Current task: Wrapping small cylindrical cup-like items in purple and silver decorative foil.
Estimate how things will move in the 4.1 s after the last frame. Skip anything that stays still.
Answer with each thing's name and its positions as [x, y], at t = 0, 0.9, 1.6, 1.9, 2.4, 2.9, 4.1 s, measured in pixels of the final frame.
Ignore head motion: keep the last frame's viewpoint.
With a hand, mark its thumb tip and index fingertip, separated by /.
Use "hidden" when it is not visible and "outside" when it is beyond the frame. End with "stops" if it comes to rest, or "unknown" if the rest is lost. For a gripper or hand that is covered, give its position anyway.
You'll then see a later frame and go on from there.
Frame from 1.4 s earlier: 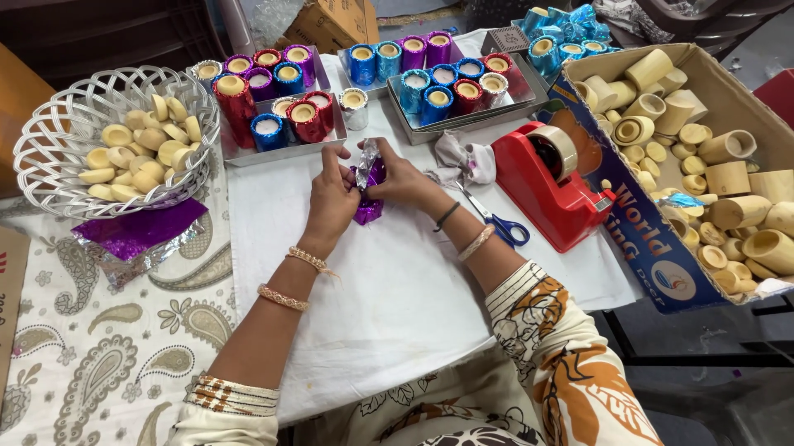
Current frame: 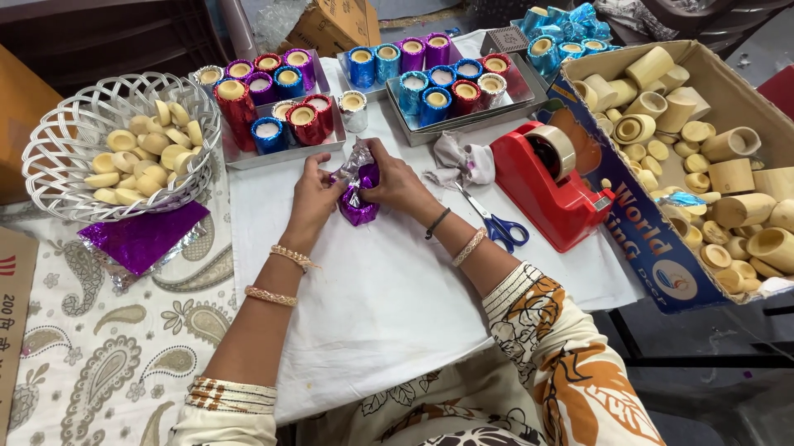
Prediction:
left hand: [348, 182]/[332, 157] [347, 183]/[338, 152] [356, 202]/[354, 149] [350, 197]/[353, 148] [349, 189]/[355, 160] [352, 202]/[356, 183] [350, 209]/[352, 184]
right hand: [360, 194]/[363, 146] [357, 197]/[356, 149] [353, 196]/[359, 146] [353, 191]/[356, 143] [371, 191]/[340, 155] [368, 185]/[351, 169] [356, 175]/[354, 169]

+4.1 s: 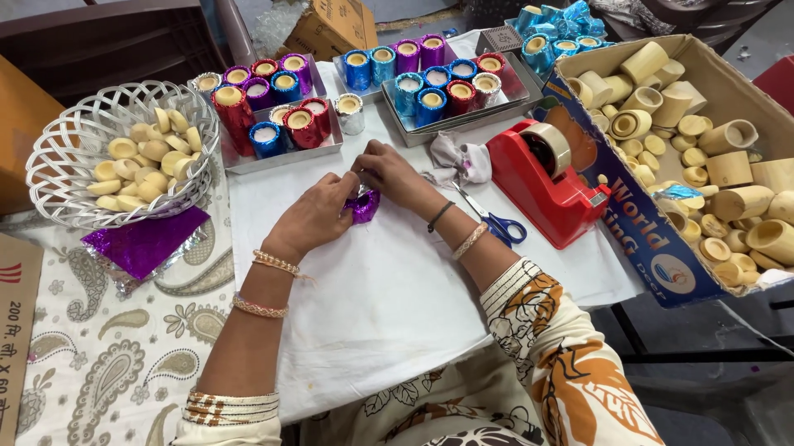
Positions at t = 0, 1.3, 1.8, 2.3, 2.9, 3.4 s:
left hand: [351, 211]/[353, 187] [363, 211]/[353, 185] [341, 186]/[334, 170] [350, 189]/[350, 175] [346, 193]/[348, 188] [351, 208]/[344, 207]
right hand: [357, 178]/[355, 172] [371, 184]/[359, 179] [368, 206]/[363, 194] [370, 209]/[360, 195] [366, 209]/[358, 191] [368, 206]/[358, 186]

